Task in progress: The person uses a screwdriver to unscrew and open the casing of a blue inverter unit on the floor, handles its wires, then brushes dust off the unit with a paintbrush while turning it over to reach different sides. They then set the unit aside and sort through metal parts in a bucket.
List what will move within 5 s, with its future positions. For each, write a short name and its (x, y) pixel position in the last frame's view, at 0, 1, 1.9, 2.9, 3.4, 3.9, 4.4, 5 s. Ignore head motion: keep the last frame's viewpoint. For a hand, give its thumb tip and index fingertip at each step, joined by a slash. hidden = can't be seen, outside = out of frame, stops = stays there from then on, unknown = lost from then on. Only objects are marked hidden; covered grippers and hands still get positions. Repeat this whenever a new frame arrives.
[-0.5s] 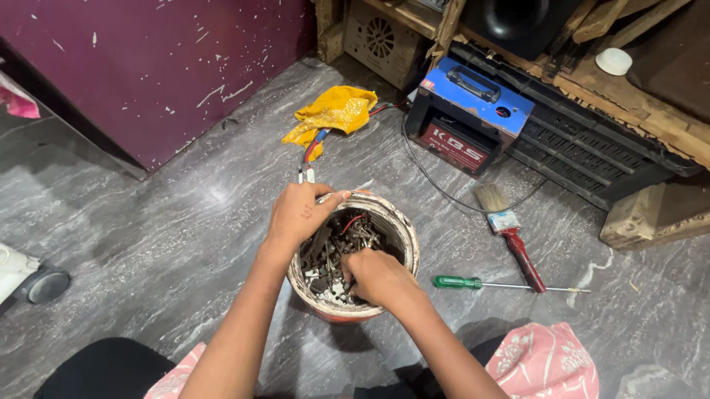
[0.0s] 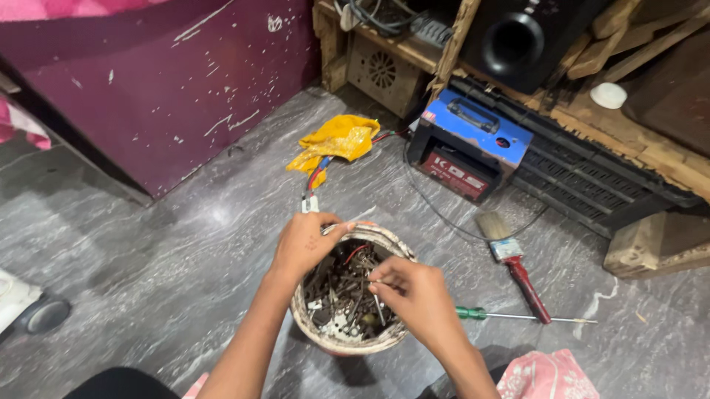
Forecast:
orange bucket of metal parts: (351, 290) (356, 296) (353, 297) (355, 289) (354, 254) (332, 233) (318, 278) (302, 296)
small metal bolt: (371, 280) (365, 229) hidden hidden hidden hidden hidden hidden
left hand: (350, 226)/(339, 226) (347, 234)/(350, 225) (343, 229)/(344, 225) (344, 221)/(346, 216) (340, 185)/(342, 184) (307, 164)/(310, 162) (301, 222)/(304, 218) (296, 236)/(295, 233)
right hand: (373, 289)/(376, 283) (381, 230)/(380, 208) (372, 292)/(369, 284) (366, 297)/(359, 271) (362, 265)/(354, 247) (349, 235)/(333, 218) (338, 283)/(325, 268) (334, 303)/(320, 289)

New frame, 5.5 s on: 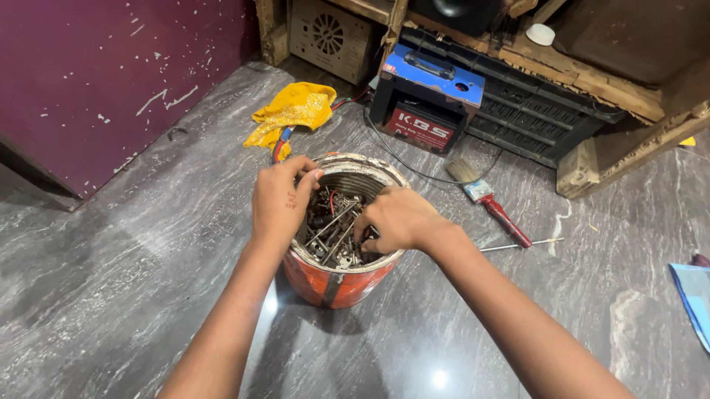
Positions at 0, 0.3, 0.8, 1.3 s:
orange bucket of metal parts: (346, 227) (355, 235) (371, 253) (384, 282)
left hand: (320, 171)/(315, 172) (328, 188)/(319, 185) (340, 213)/(332, 216) (348, 240)/(344, 237)
right hand: (367, 250)/(361, 241) (380, 253)/(363, 236) (396, 255)/(372, 251) (387, 301)/(368, 284)

